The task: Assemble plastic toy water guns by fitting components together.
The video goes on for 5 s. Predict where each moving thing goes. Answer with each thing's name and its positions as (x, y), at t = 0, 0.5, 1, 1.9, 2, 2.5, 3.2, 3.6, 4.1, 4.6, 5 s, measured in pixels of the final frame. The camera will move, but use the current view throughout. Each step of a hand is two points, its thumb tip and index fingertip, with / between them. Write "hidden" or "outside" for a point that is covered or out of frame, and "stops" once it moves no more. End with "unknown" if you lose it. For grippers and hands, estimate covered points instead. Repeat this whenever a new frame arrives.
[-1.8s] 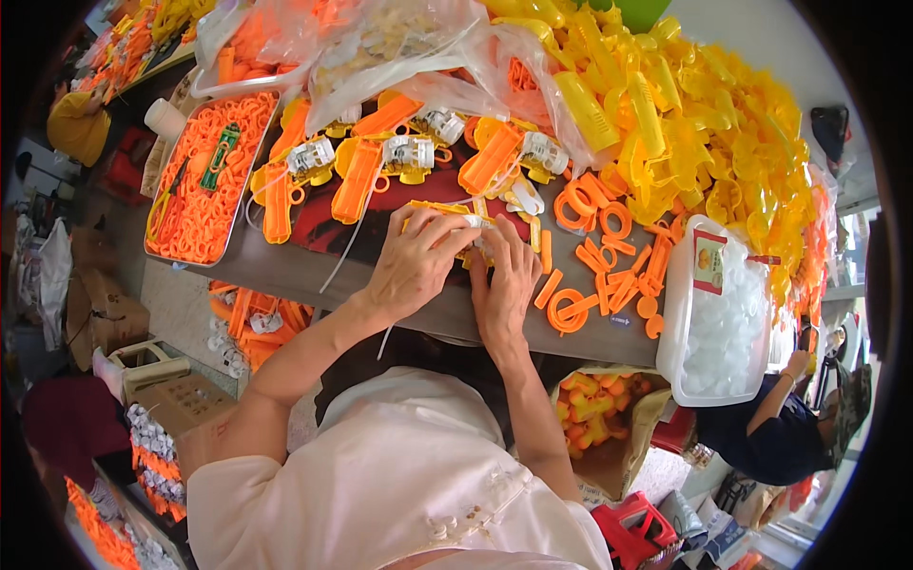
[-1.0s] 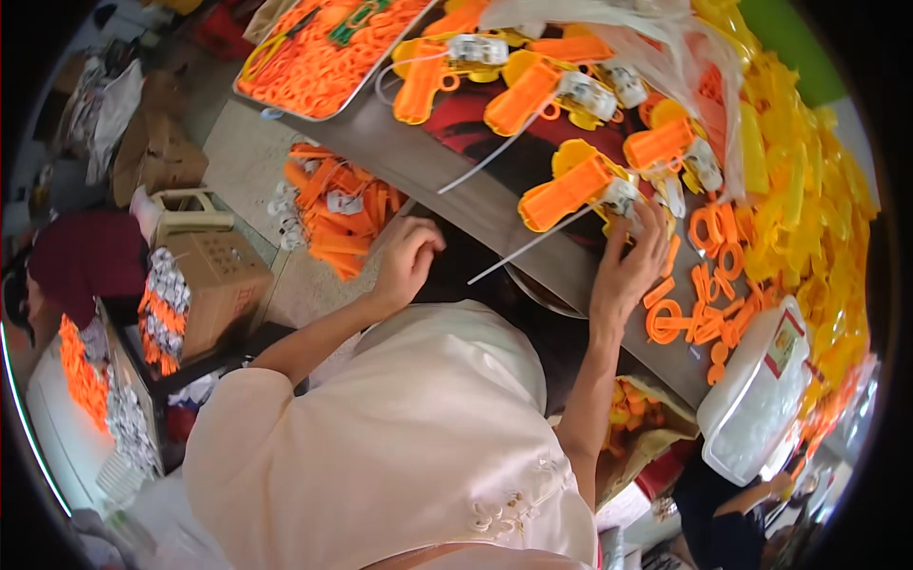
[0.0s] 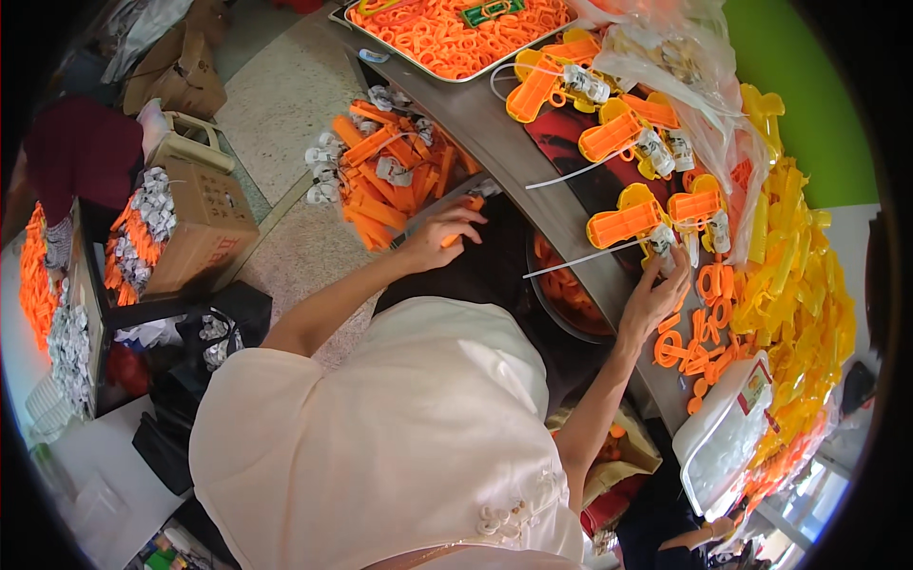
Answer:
partly assembled yellow and orange water gun: (635, 224) (639, 228) (643, 219) (660, 225) (649, 215) stops
orange battery holder with white motor: (462, 219) (363, 126) hidden hidden hidden hidden hidden hidden hidden hidden hidden
green thread snips: (492, 11) (492, 11) (492, 11) (492, 11) (492, 11) (492, 11) (506, 7) outside outside stops
left hand: (455, 241)/(474, 241) (364, 139)/(371, 125) (516, 187)/(535, 185) (393, 40)/(382, 13) (401, 46)/(391, 14) (456, 53)/(441, 13) (488, 29)/(475, 6) outside (521, 37)/(539, 8) (503, 37)/(529, 17) (505, 29)/(528, 13)
right hand: (659, 257)/(675, 247) (660, 261)/(676, 252) (648, 262)/(664, 252) (625, 253)/(651, 240) (625, 256)/(651, 239) (645, 265)/(665, 252) stops

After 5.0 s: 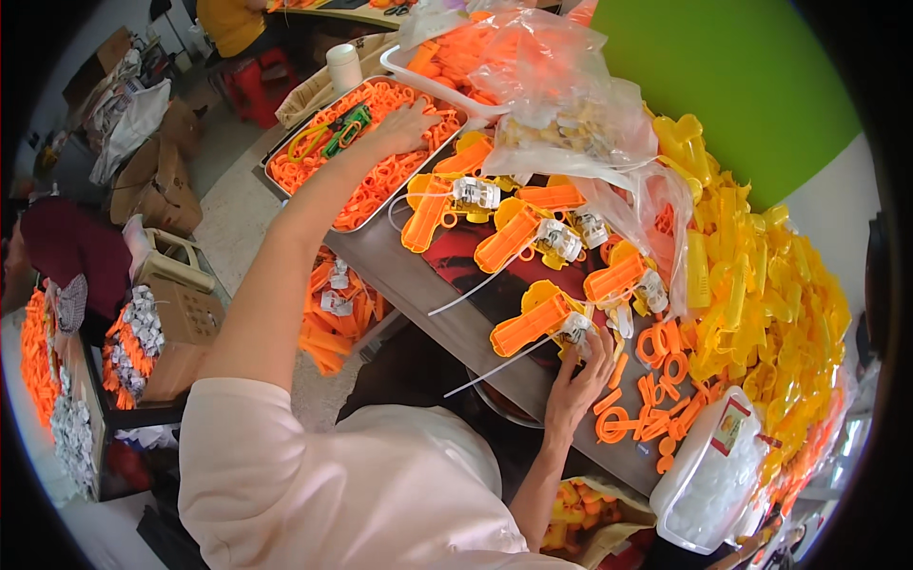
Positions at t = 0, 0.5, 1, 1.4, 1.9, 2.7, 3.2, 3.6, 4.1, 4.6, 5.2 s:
partly assembled yellow and orange water gun: (542, 318) (556, 316) (579, 334) (579, 334) (579, 334) (559, 319) (563, 333) (563, 329) (570, 328) (567, 294) (567, 304)
handful of orange ring triggers: (422, 123) (382, 85) (582, 213) (662, 370) stops
orange ring trigger: hidden hidden hidden hidden hidden (587, 363) (584, 381) (549, 347) hidden hidden hidden
left hand: (418, 142)/(438, 119) (387, 99)/(399, 77) (568, 233)/(590, 213) (642, 369)/(665, 370) (670, 334)/(680, 331) (537, 326)/(541, 314) (550, 329)/(554, 314) (550, 330)/(552, 316) (552, 331)/(554, 311) (535, 316)/(567, 286) (535, 326)/(569, 296)
right hand: (576, 349)/(591, 334) (561, 341)/(580, 325) (567, 396)/(595, 378) (642, 394)/(666, 385) (635, 394)/(646, 388) (578, 383)/(587, 372) (573, 390)/(586, 380) (542, 360)/(555, 348) (517, 373)/(537, 347) (675, 351)/(689, 343) (753, 321)/(748, 320)

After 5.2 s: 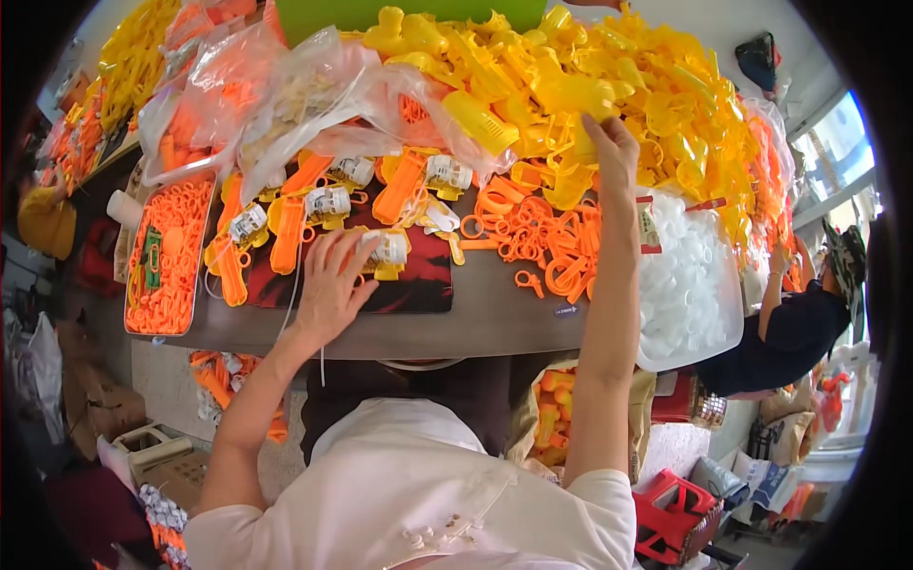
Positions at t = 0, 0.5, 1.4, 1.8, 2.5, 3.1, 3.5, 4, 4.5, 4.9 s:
partly assembled yellow and orange water gun: (364, 254) (462, 238) (531, 199) stops
yellow water gun half shell: (579, 100) (594, 258) (367, 249) stops
white motor with tube and orange battery holder: hidden hidden hidden (244, 367) (272, 363) (330, 321) (360, 312) (366, 319) (512, 327) (522, 321)
left hand: (372, 287)/(373, 242) (463, 263)/(486, 225) (202, 337)/(206, 326) (255, 357)/(223, 352) (258, 389)/(273, 334) (334, 339)/(323, 294) (362, 306)/(356, 286) (334, 370)/(338, 360) (319, 435)/(350, 428) (351, 237)/(348, 217)
right hand: (582, 119)/(580, 122) (611, 285)/(616, 254) (360, 283)/(355, 254) (375, 286)/(368, 271) (304, 342)/(298, 331) (371, 295)/(356, 287) (387, 293)/(377, 281) (429, 270)/(407, 266) (549, 277)/(546, 280) (489, 385)/(482, 383)

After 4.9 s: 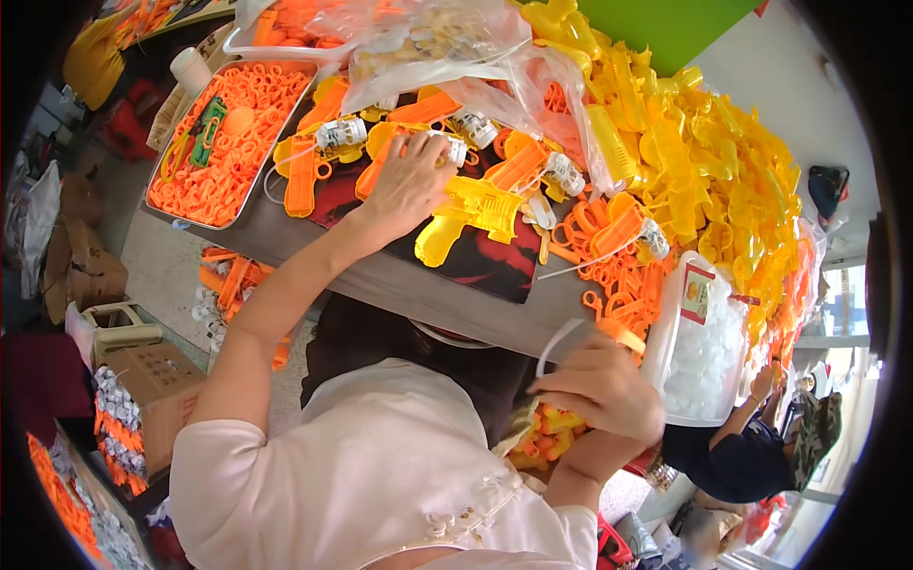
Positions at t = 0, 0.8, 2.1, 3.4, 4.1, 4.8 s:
yellow water gun half shell: (468, 212) (476, 209) (466, 222) (491, 225) (487, 223) (476, 216)
white motor with tube and orange battery holder: (605, 342) (524, 271) (506, 280) (508, 273) (509, 271) (516, 228)
left hand: (452, 191)/(458, 171) (476, 210)/(483, 190) (461, 230)/(463, 202) (484, 239)/(478, 222) (461, 241)/(465, 209) (457, 238)/(457, 208)
right hand: (555, 389)/(547, 384) (506, 235)/(510, 235) (488, 246)/(499, 243) (567, 245)/(567, 229) (511, 285)/(528, 260) (499, 229)/(500, 210)

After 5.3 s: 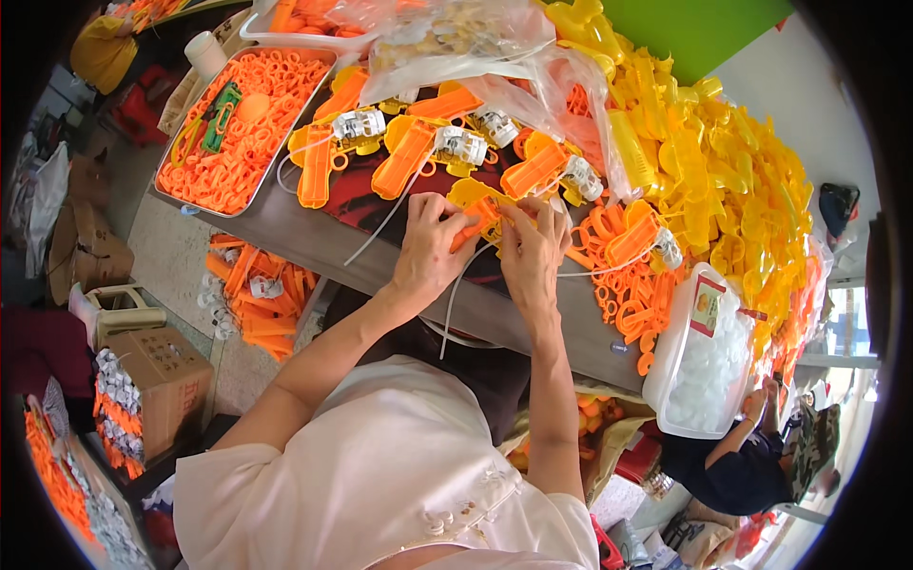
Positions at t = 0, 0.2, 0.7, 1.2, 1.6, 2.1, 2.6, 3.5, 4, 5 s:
yellow water gun half shell: (482, 207) (479, 207) (483, 206) (481, 208) (487, 216) (487, 221) (485, 228) (487, 238) stops
white motor with tube and orange battery holder: (519, 225) (517, 222) (518, 223) (519, 226) (523, 239) (521, 243) (533, 246) (498, 212) (499, 213) (512, 218)
left hand: (470, 238)/(472, 219) (469, 238)/(472, 218) (467, 234)/(472, 213) (466, 230)/(470, 217) (462, 231)/(463, 223) (459, 235)/(460, 228) (512, 236)/(546, 218) (492, 227)/(513, 199) (492, 225)/(513, 198) (483, 221)/(522, 205)
right hand: (505, 225)/(505, 206) (504, 222)/(504, 204) (510, 235)/(508, 210) (500, 233)/(505, 212) (527, 256)/(540, 225) (522, 268)/(540, 237) (528, 254)/(556, 227) (497, 245)/(503, 238) (486, 249)/(493, 237) (489, 261)/(544, 206)

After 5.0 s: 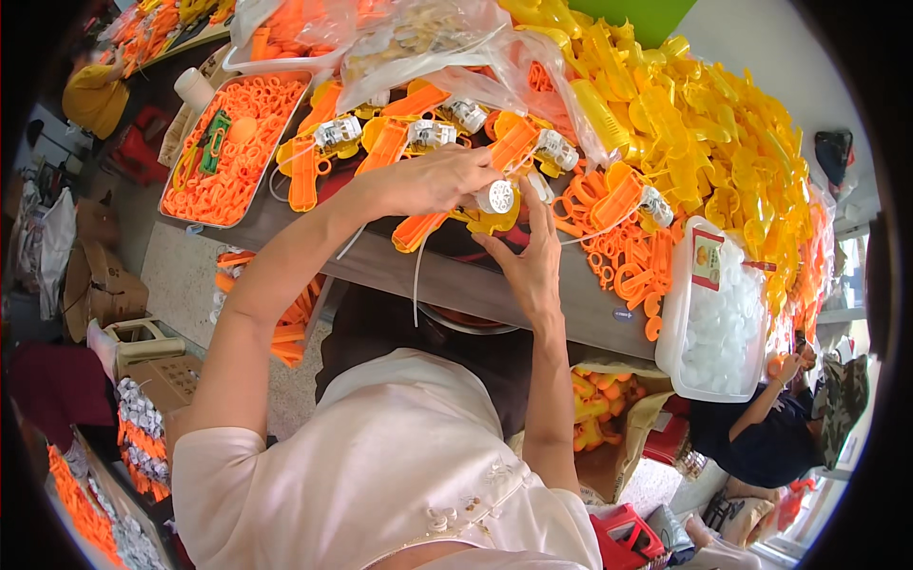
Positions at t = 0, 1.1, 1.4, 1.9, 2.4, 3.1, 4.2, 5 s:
white motor with tube and orange battery holder: (492, 197) (495, 197) (494, 202) (498, 215) (497, 216) (500, 215) (499, 211) (484, 206)
orange ring trigger: hidden hidden hidden hidden (542, 256) (476, 253) (468, 237) (456, 233)
left hand: (465, 203)/(500, 182) (477, 207)/(484, 187) (473, 213)/(482, 191) (480, 217)/(489, 199) (451, 234)/(447, 216) (468, 220)/(463, 201) (466, 222)/(456, 202) (460, 210)/(465, 195)
right hand: (476, 241)/(521, 180) (470, 228)/(523, 181) (477, 235)/(522, 186) (582, 265)/(589, 261) (532, 265)/(544, 256) (477, 272)/(483, 253) (482, 263)/(471, 238) (484, 225)/(492, 185)

